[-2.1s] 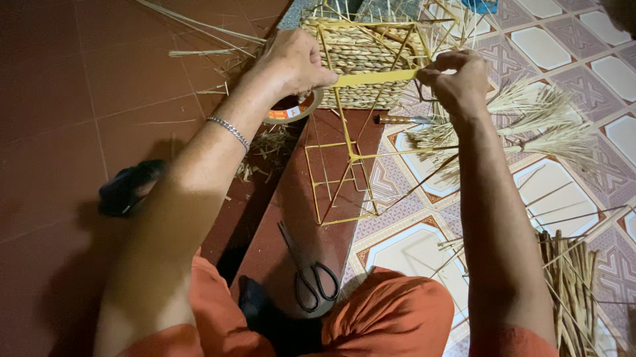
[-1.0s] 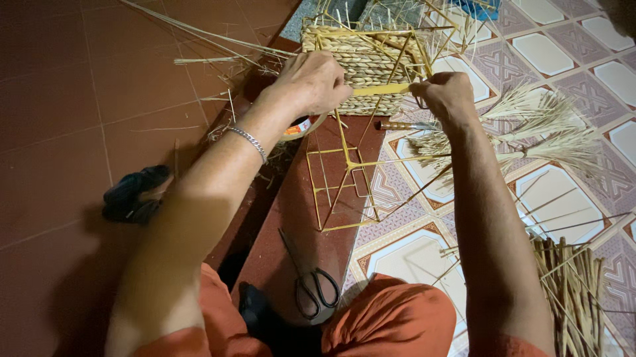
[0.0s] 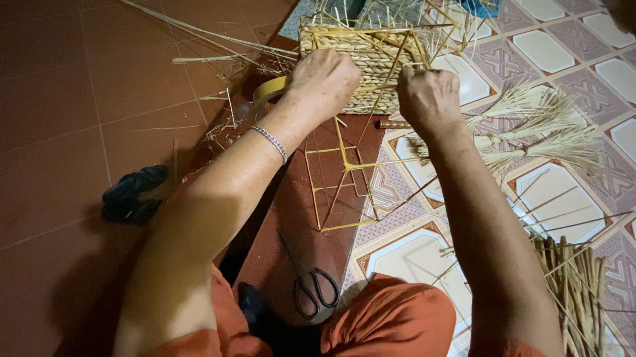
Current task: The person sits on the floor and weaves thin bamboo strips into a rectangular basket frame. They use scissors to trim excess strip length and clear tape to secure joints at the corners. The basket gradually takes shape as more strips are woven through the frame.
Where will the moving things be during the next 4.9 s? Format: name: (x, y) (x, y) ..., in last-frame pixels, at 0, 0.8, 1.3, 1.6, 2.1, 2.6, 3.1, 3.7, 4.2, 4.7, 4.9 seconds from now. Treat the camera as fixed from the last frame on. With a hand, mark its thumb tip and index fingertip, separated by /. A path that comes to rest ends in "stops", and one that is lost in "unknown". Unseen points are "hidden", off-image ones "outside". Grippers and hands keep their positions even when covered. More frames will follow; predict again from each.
roll of yellowish tape: (274, 93) (270, 94) (270, 99) (282, 107) (300, 120) (299, 117) (302, 122) (299, 128) (303, 129) (306, 141) (305, 139)
left hand: (331, 78)/(334, 82) (328, 84)/(333, 89) (327, 82)/(328, 84) (338, 98)/(325, 99) (336, 89)/(321, 98) (336, 86)/(335, 90) (338, 88)/(326, 100) (334, 94)/(333, 92) (337, 93)/(323, 105) (332, 94)/(337, 101) (329, 97)/(336, 94)
right hand: (411, 87)/(414, 89) (383, 85)/(390, 84) (408, 79)/(398, 75) (395, 77)/(400, 79) (393, 81)/(403, 85) (385, 93)/(391, 64) (373, 81)/(381, 83) (417, 59)/(417, 68) (405, 74)/(413, 96) (379, 89)/(381, 86) (375, 86)/(378, 79)

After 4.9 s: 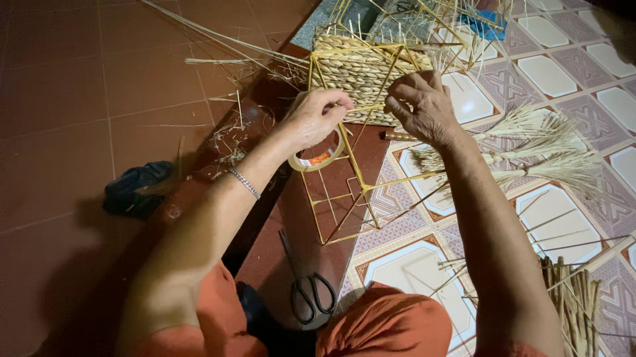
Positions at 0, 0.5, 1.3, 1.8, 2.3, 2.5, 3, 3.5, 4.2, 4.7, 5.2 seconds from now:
roll of yellowish tape: (316, 148) (311, 152) (331, 138) (324, 144) (320, 150) (321, 148) (323, 148) (333, 142) stops
black scissors: (303, 281) (303, 281) (303, 281) (306, 277) (310, 278) (345, 291) (416, 254) (381, 187) (382, 188) (375, 180) (377, 176)
yellow wire basket frame: (375, 149) (373, 152) (371, 141) (358, 142) stops
left hand: (343, 109)/(349, 106) (338, 119)/(338, 123) (333, 118)/(330, 85) (339, 124)/(338, 119) (339, 124)/(337, 122) (340, 121)/(338, 121) (335, 123)/(334, 122) (340, 123)/(337, 124) (337, 125)/(338, 125) (334, 126)/(335, 124) (334, 125)/(333, 126)
right hand: (386, 102)/(389, 95) (380, 111)/(384, 107) (429, 183)/(422, 192) (308, 297)/(313, 279) (320, 294)/(326, 274) (344, 308)/(346, 282) (408, 276)/(426, 246) (376, 206)/(393, 175) (375, 206)/(393, 170) (369, 201)/(386, 162) (373, 195)/(387, 158)

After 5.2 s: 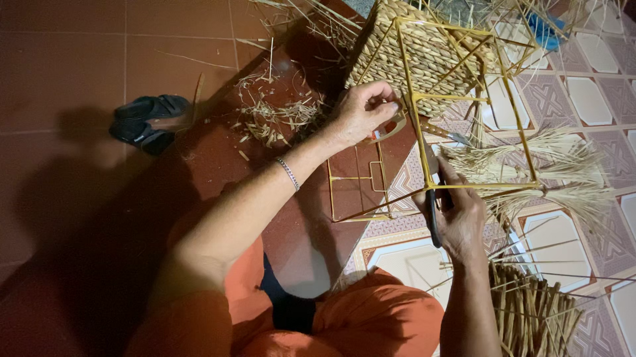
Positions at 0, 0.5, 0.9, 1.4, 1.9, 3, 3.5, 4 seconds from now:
roll of yellowish tape: (385, 126) (386, 128) (388, 127) (387, 127) (389, 128) (388, 133) (360, 141) (366, 139)
black scissors: (429, 176) (427, 169) (424, 159) (424, 160) (421, 156) (423, 156) (424, 166) (430, 243)
left hand: (395, 108)/(392, 108) (395, 108)/(385, 109) (396, 108)/(389, 110) (396, 107)/(388, 108) (399, 105)/(394, 107) (395, 109)/(393, 110) (387, 122)/(380, 125) (396, 103)/(392, 105)
right hand: (417, 192)/(442, 159) (413, 188)/(442, 152) (412, 177)/(434, 145) (412, 176)/(425, 145) (409, 172)/(421, 144) (412, 170)/(431, 133) (408, 185)/(429, 151) (415, 262)/(442, 236)

